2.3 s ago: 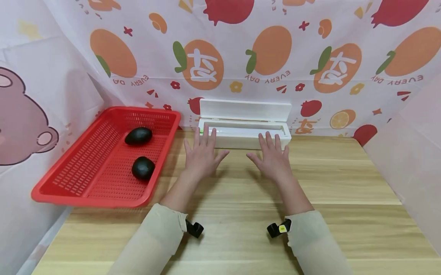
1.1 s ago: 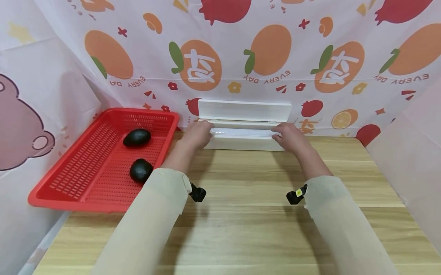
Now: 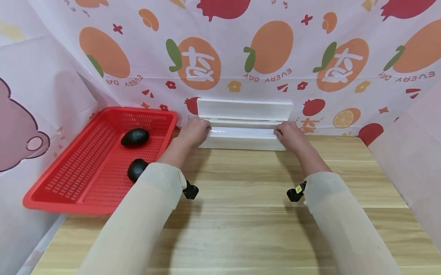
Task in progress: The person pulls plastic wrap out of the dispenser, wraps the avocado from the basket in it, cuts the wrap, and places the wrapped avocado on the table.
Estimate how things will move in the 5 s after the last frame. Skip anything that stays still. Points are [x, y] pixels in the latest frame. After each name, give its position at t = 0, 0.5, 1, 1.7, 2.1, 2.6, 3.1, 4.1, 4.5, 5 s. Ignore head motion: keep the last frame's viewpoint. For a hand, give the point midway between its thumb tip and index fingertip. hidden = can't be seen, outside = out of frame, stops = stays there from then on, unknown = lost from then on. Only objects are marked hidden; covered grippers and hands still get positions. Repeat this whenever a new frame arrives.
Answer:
white plastic wrap dispenser: [244, 128] [244, 128] [244, 128] [244, 128] [244, 130] [242, 132] [242, 136] stops
left hand: [199, 132] [199, 131] [198, 128] [198, 124] [197, 123] [197, 124] [197, 125] [196, 124] [196, 122] [193, 120]
right hand: [263, 133] [263, 131] [264, 130] [264, 130] [264, 128] [266, 125] [267, 128] [269, 128] [269, 136] [270, 132]

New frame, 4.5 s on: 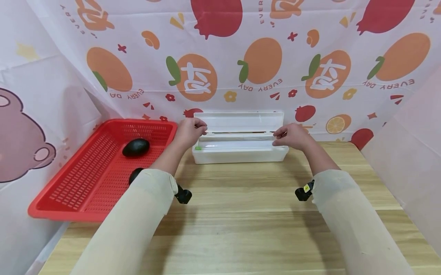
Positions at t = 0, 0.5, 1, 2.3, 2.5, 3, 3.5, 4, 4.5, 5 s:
clear plastic wrap: [240, 137] [239, 137] [239, 136] [240, 129] [240, 128] [240, 125] [241, 121] [241, 116] [241, 111] [241, 106]
left hand: [195, 128] [193, 126] [191, 125] [189, 113] [189, 110] [187, 104] [188, 97] [187, 87] [184, 77] [183, 66]
right hand: [263, 140] [264, 136] [265, 132] [268, 120] [268, 117] [270, 111] [273, 104] [274, 93] [276, 83] [278, 73]

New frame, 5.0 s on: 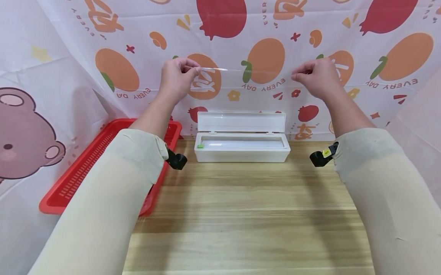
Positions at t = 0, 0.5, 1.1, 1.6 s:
clear plastic wrap: [245, 105] [245, 100] [245, 94] [245, 88]
left hand: [189, 66] [186, 58] [184, 48] [181, 36]
right hand: [281, 73] [284, 65] [289, 53] [292, 41]

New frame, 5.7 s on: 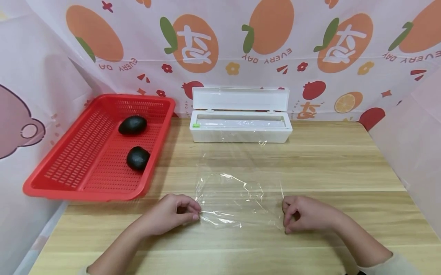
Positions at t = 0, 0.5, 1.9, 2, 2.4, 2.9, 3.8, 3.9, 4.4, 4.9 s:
clear plastic wrap: [241, 182] [241, 183] [239, 185] [240, 185] [239, 185] [239, 184] [239, 185] [239, 185] [246, 186] [243, 171]
dark avocado: [138, 158] [138, 158] [139, 158] [140, 158] [142, 156] [145, 156] [164, 128] [180, 136] [237, 179] [246, 192]
left hand: [188, 217] [184, 222] [133, 158] [133, 159] [133, 159] [141, 159] [161, 128] [177, 136] [235, 182] [242, 193]

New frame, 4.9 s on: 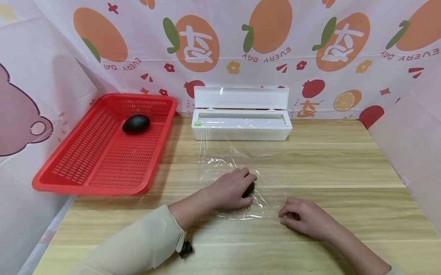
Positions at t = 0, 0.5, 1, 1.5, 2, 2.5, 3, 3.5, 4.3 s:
clear plastic wrap: [243, 168] [247, 166] [247, 169] [241, 163] [239, 162] [238, 159] [239, 163] [238, 163] [240, 160]
dark avocado: [247, 188] [247, 186] [244, 186] [243, 187] [242, 182] [241, 180] [238, 183] [238, 183] [243, 180]
left hand: [243, 189] [240, 189] [241, 189] [241, 192] [237, 179] [237, 175] [220, 183] [214, 173] [236, 179]
right hand: [269, 222] [264, 216] [251, 213] [250, 187] [245, 175] [230, 183] [231, 180] [230, 180] [240, 174]

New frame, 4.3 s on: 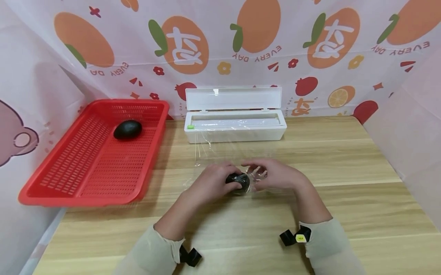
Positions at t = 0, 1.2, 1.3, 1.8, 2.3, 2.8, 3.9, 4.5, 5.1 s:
clear plastic wrap: [234, 162] [233, 160] [233, 160] [234, 156] [234, 157] [233, 157] [232, 152] stops
dark avocado: [238, 183] [234, 180] [234, 180] [234, 180] [235, 178] [235, 176] [233, 170] [232, 168] [232, 167]
left hand: [230, 182] [229, 178] [229, 177] [226, 168] [224, 181] [224, 177] [221, 172] [220, 168] [218, 162]
right hand: [234, 177] [229, 181] [226, 183] [225, 180] [224, 179] [226, 175] [226, 166] stops

